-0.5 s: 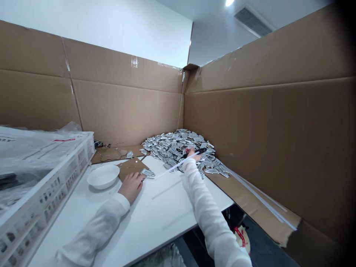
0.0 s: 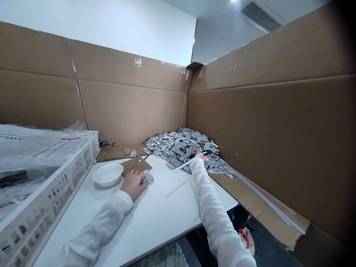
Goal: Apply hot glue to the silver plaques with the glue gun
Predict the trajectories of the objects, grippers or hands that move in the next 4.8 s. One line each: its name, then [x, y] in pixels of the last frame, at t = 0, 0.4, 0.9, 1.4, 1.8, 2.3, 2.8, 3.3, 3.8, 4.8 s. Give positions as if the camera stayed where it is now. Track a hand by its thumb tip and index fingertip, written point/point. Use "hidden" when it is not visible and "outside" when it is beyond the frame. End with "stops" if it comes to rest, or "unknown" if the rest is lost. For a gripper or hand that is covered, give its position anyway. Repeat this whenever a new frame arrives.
black and orange hot glue gun: hidden [195, 147] [158, 154] [153, 158] [154, 158] [150, 162] [147, 165] [148, 165] [148, 165] [151, 163]
silver plaque: [149, 177] [149, 181] [151, 183] [135, 159] [137, 163] [133, 159] stops
left hand: [148, 181]/[143, 182] [143, 183]/[151, 176] [144, 183]/[148, 182] [141, 162]/[138, 162] [138, 161]/[140, 162] [140, 161]/[137, 162] stops

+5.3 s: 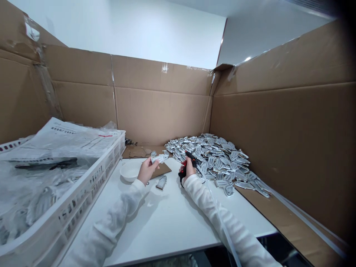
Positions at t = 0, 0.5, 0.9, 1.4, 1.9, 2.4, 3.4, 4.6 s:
black and orange hot glue gun: [189, 159] [169, 166] [168, 168] stops
right hand: [186, 156]/[185, 162] [166, 168]/[168, 171] [164, 170]/[169, 174] stops

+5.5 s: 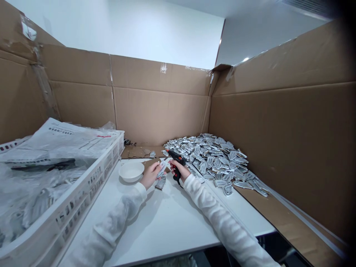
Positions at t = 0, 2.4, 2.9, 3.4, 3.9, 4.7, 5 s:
black and orange hot glue gun: [176, 158] [214, 141] [172, 163] [170, 167] stops
silver plaque: [160, 183] [159, 166] [156, 160] stops
left hand: [163, 165]/[165, 167] [161, 168]/[158, 168] [159, 162]/[158, 162] stops
right hand: [171, 160]/[169, 163] [207, 141]/[206, 144] [170, 163]/[169, 167] [166, 168]/[171, 173] stops

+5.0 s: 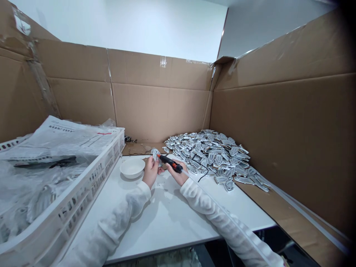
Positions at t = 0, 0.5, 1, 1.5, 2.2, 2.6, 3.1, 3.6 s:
black and orange hot glue gun: [171, 163] [179, 157] [177, 158] [171, 164] [171, 164] [171, 164] [171, 164] [175, 159]
silver plaque: [156, 155] [156, 157] [157, 161] [157, 164] stops
right hand: [167, 164]/[171, 170] [174, 156]/[175, 163] [173, 158]/[174, 165] [167, 166]/[174, 171] [167, 166]/[170, 171] [167, 166]/[169, 171] [167, 166]/[170, 171] [171, 162]/[173, 165]

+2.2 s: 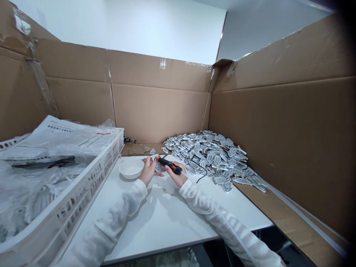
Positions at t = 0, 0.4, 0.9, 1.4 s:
right hand: [166, 166]/[169, 172] [166, 166]/[168, 171] [166, 166]/[169, 171] [170, 162]/[172, 165]

